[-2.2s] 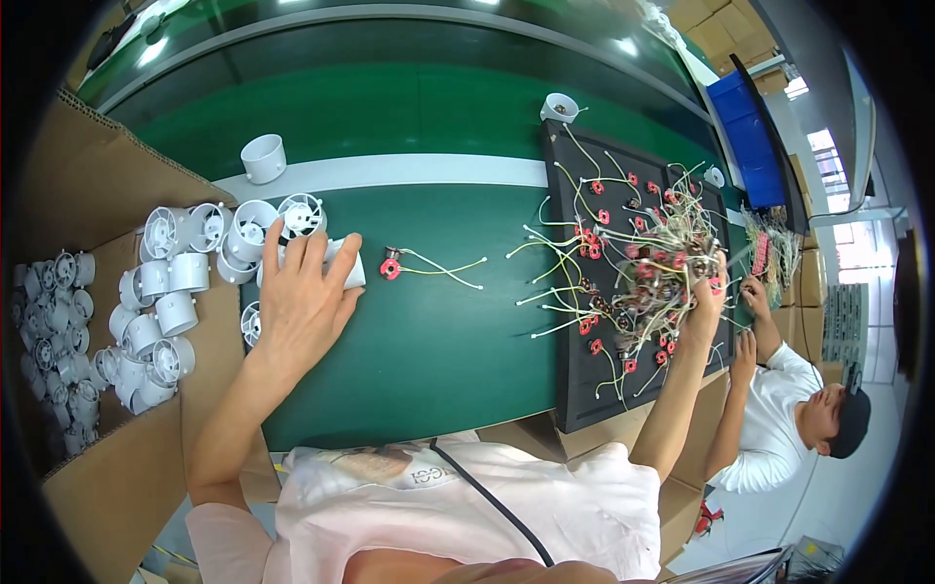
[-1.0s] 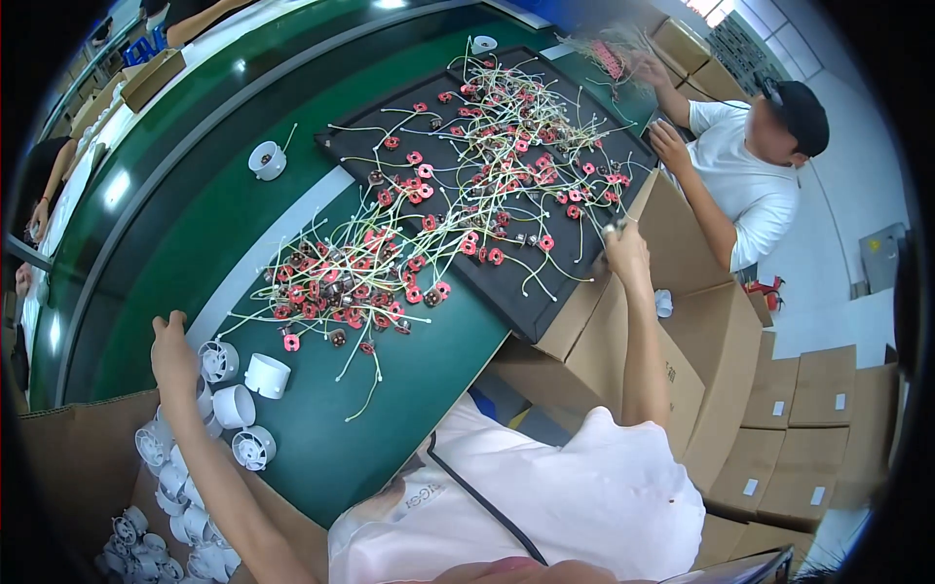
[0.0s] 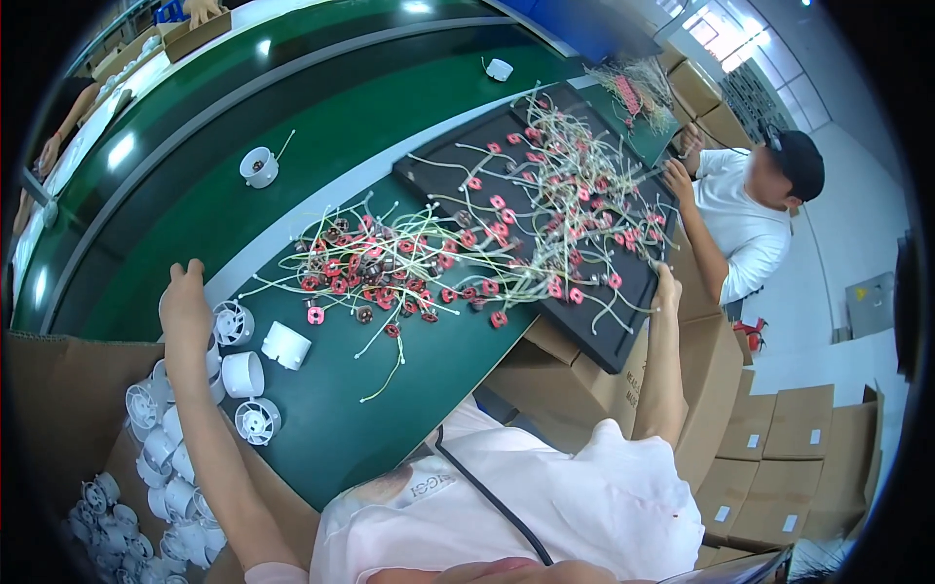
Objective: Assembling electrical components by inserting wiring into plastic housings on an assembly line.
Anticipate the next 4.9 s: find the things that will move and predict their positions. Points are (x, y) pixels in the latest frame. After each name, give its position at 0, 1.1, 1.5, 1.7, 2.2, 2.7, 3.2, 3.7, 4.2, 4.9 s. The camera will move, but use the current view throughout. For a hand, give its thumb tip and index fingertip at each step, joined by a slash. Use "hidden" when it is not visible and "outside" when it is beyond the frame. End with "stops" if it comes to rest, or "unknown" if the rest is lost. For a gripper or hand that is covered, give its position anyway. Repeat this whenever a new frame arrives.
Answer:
black tray of wired coils: (544, 216) (557, 230) (551, 225) (554, 221) (516, 205) (357, 233) stops
white plastic fan housing: hidden hidden hidden hidden hidden (308, 410) (314, 408) (259, 380) (223, 369) (213, 364)
white plastic fan housing: hidden (192, 309) (197, 328) (197, 324) (208, 338) (191, 353) stops
motor coil with wires: hidden hidden hidden hidden hidden hidden (316, 296) (313, 213) (248, 249) (245, 297)
left hand: (186, 298)/(194, 273) (216, 314)/(224, 279) (224, 333)/(227, 300) (226, 331)/(229, 297) (243, 362)/(244, 311) (359, 431)/(363, 400) (341, 427)/(319, 392) (292, 397)/(224, 361) (261, 383)/(184, 350) (241, 374)/(175, 350)
right hand: (654, 262)/(650, 265) (438, 239)/(427, 215) (450, 211)/(450, 190) (443, 200)/(443, 181) (423, 167)/(417, 149) (343, 322)/(317, 315) (353, 311)/(319, 312) (327, 204)/(289, 171) (244, 238)/(232, 243) (242, 291)/(244, 290)

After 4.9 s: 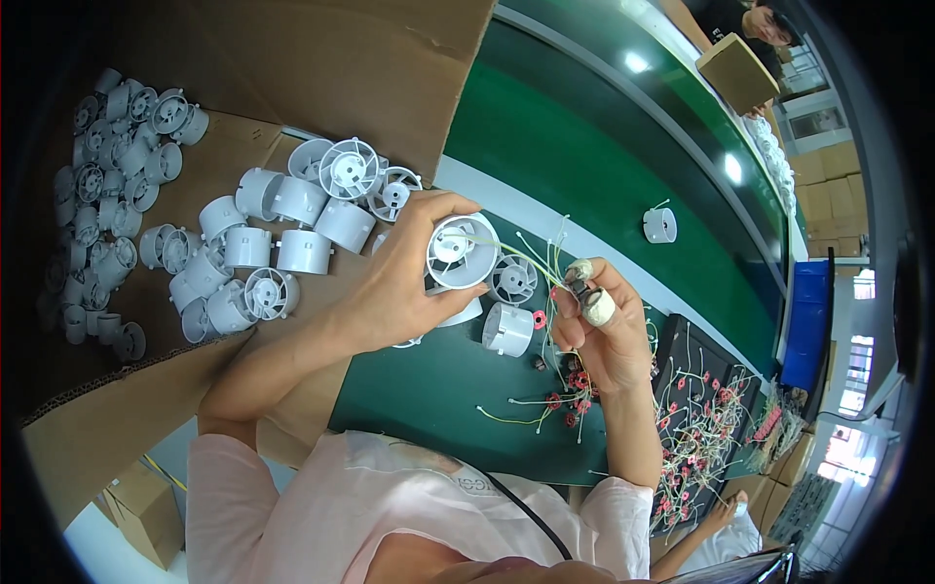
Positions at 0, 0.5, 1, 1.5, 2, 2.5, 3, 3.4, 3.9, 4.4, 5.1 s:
white plastic fan housing: (460, 251) (474, 257) (476, 277) (469, 277) (480, 264) (612, 178) stops
white plastic fan housing: (511, 277) (511, 277) (511, 277) (511, 277) (511, 277) (511, 277) (523, 300) (510, 298) (509, 317) (510, 314) (515, 292)
motor coil with wires: (580, 289) (600, 287) (499, 284) (488, 280) (487, 262) (615, 179) stops
motor coil with wires: hidden hidden hidden hidden hidden (540, 363) (574, 365) (607, 367) (671, 340) (624, 295) (555, 287)
left hand: (468, 289)/(467, 205) (463, 286)/(484, 216) (478, 308)/(493, 233) (471, 298)/(497, 229) (497, 291)/(512, 221) (496, 299)/(536, 274) (482, 316)/(538, 282) (487, 342)/(528, 262) (473, 357)/(527, 283) (476, 354)/(528, 280) (499, 332)/(522, 247)
right hand: (599, 296)/(573, 275) (574, 304)/(594, 271) (511, 289)/(518, 259) (491, 291)/(496, 262) (498, 276)/(503, 246) (614, 222)/(619, 207) (545, 334)/(542, 310) (614, 379)/(609, 345) (666, 352)/(674, 314) (616, 301)/(614, 258) (542, 304)/(550, 256)

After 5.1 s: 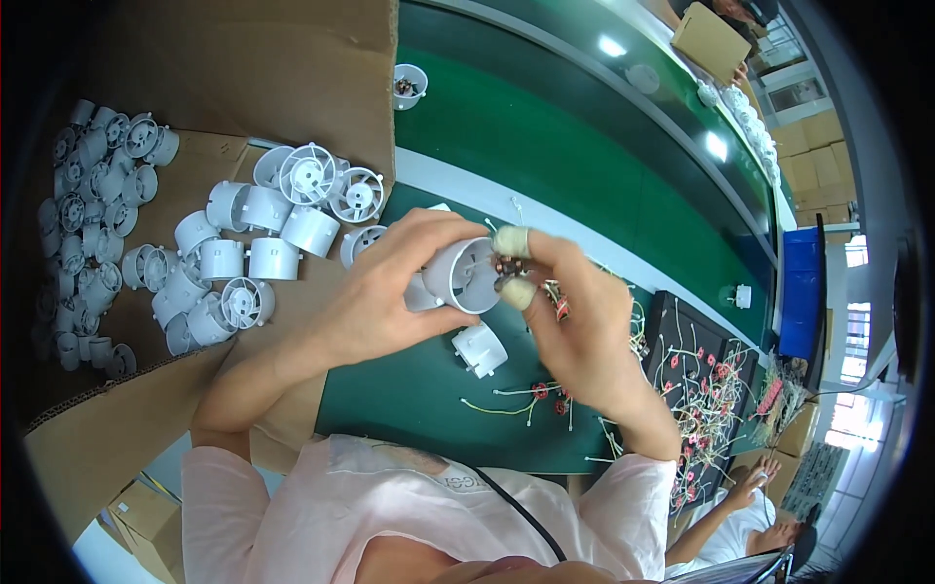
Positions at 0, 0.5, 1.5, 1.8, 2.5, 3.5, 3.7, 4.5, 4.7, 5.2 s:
white plastic fan housing: (463, 274) (468, 279) (543, 141) (402, 76) (402, 76) (402, 76) (402, 76) hidden hidden hidden
white plastic fan housing: (437, 210) (437, 210) (445, 231) (433, 219) (450, 261) (457, 260) (456, 270) (451, 264) (460, 267) (508, 144)
motor coil with wires: (510, 267) (476, 283) (548, 140) (524, 126) (524, 126) hidden hidden hidden hidden hidden
motor coil with wires: hidden hidden (458, 272) (452, 267) (683, 264) (562, 274) (521, 260) (461, 264) (462, 266) (518, 141)
left hand: (469, 322)/(482, 233) (462, 314)/(482, 234) (444, 259)/(457, 197) (432, 258)/(444, 186) (453, 302)/(471, 220) (456, 317)/(480, 226) (457, 304)/(476, 217) (456, 291)/(471, 221) (460, 297)/(473, 225) (454, 299)/(461, 223)
right hand: (507, 289)/(508, 238) (489, 300)/(481, 265) (568, 143)/(569, 125) (467, 296)/(458, 274) (699, 269)/(679, 222) (582, 288)/(562, 251) (527, 283)/(518, 249) (478, 281)/(473, 254) (481, 281)/(482, 250) (517, 158)/(518, 143)

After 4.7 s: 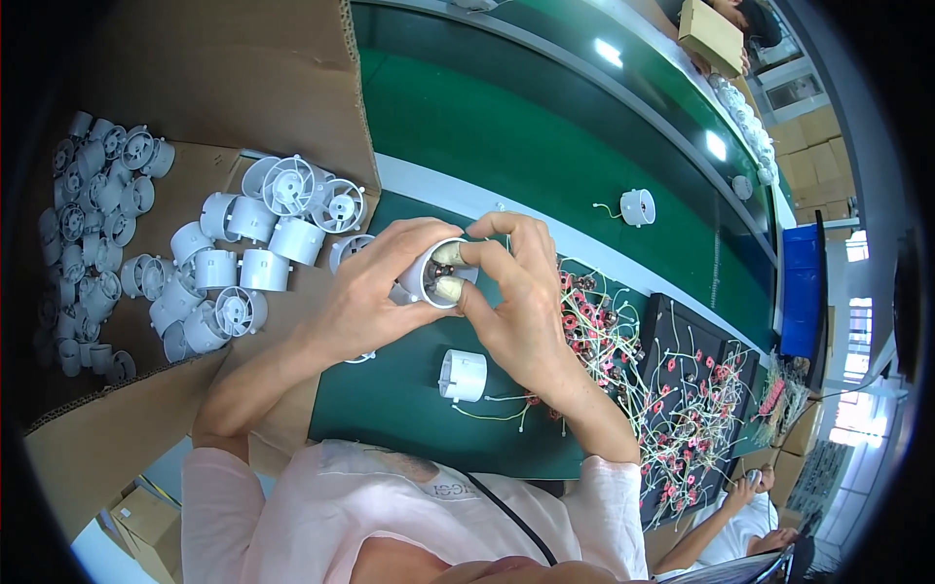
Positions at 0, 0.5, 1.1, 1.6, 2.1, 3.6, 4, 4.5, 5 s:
white plastic fan housing: (437, 273) (491, 148) (460, 115) (460, 115) (460, 115) hidden hidden hidden hidden
white plastic fan housing: (409, 306) (409, 306) (442, 306) (443, 286) (425, 258) (446, 294) (447, 280) stops
motor coil with wires: (440, 272) (501, 144) (462, 115) (462, 115) (462, 115) hidden hidden hidden hidden
motor coil with wires: hidden hidden hidden (623, 309) (601, 325) (491, 282) (466, 285) (452, 285) (445, 272)
left hand: (445, 302)/(454, 231) (440, 304)/(443, 229) (450, 339)/(454, 278) (444, 339)/(467, 257) (437, 295)/(436, 203) (443, 314)/(459, 246) (446, 313)/(456, 223) (445, 304)/(457, 234) (447, 305)/(455, 235)
right hand: (466, 286)/(465, 255) (504, 162)/(505, 147) (533, 293)/(523, 274) (625, 320)/(613, 286) (593, 344)/(602, 302) (483, 309)/(473, 275) (481, 299)/(475, 267) (469, 292)/(461, 270) (457, 286)/(464, 261)

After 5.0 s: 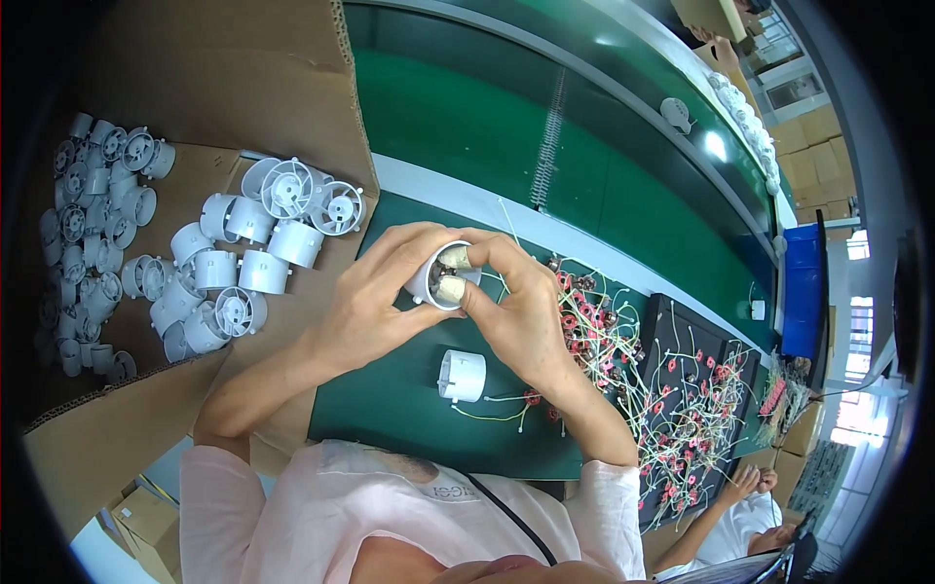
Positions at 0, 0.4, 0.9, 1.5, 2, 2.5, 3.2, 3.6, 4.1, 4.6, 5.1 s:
white plastic fan housing: (446, 276) (523, 167) (512, 157) (512, 157) (512, 157) (512, 157) hidden hidden hidden hidden hidden
white plastic fan housing: (367, 269) (367, 269) (432, 279) (439, 273) (432, 264) (431, 269) (436, 276) (442, 291) (447, 289) (439, 286) (441, 278)
motor coil with wires: (444, 273) (529, 161) (514, 156) (514, 156) (514, 156) (514, 156) hidden hidden hidden hidden hidden
motor coil with wires: hidden hidden (552, 257) (622, 317) (544, 310) (526, 326) (518, 327) (472, 281) (465, 290) (447, 286) (451, 277)
left hand: (446, 307)/(453, 237) (394, 310)/(417, 241) (423, 313)/(450, 267) (440, 322)/(458, 247) (435, 306)/(445, 227) (439, 306)/(435, 232) (431, 314)/(450, 238) (442, 325)/(444, 246) (446, 321)/(456, 244) (441, 314)/(453, 246) (440, 316)/(452, 239)
right hand: (456, 287)/(463, 262) (533, 179)/(532, 169) (563, 261)/(560, 249) (635, 330)/(624, 300) (558, 328)/(542, 291) (526, 337)/(521, 304) (539, 337)/(516, 310) (472, 311)/(464, 266) (486, 305)/(476, 272) (472, 301)/(460, 273) (466, 277)/(459, 253)

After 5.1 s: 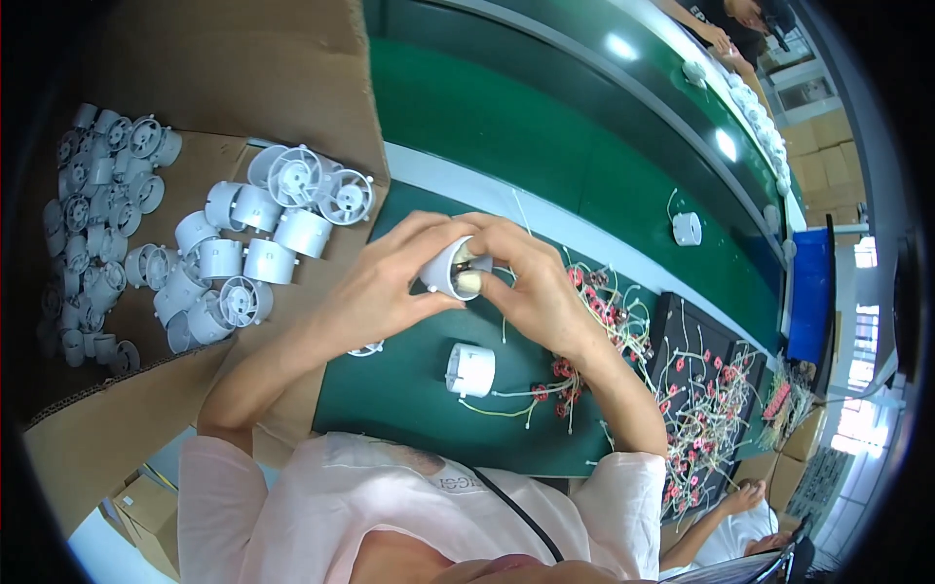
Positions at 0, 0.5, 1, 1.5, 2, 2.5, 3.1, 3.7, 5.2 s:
white plastic fan housing: (453, 269) (529, 144) (529, 144) (529, 144) (529, 144) (529, 144) hidden hidden hidden
white plastic fan housing: (345, 196) (338, 191) (444, 275) (438, 258) (442, 264) (443, 270) (435, 261) (430, 247) (450, 266)
motor coil with wires: (463, 267) (530, 144) (530, 144) (530, 144) (530, 144) (530, 144) hidden hidden hidden
motor coil with wires: hidden hidden (538, 288) (527, 296) (522, 307) (521, 320) (494, 303) (606, 299) (488, 286)
left hand: (451, 307)/(465, 229) (355, 223)/(366, 180) (424, 302)/(457, 259) (440, 284)/(442, 223) (444, 292)/(442, 228) (442, 295)/(448, 235) (436, 282)/(440, 219) (433, 290)/(443, 213) (445, 304)/(468, 228)
right hand: (478, 268)/(472, 244) (576, 177)/(576, 161) (553, 294)/(546, 277) (533, 306)/(532, 283) (527, 316)/(532, 288) (523, 326)/(524, 304) (499, 304)/(495, 288) (601, 312)/(606, 273) (501, 299)/(489, 261)

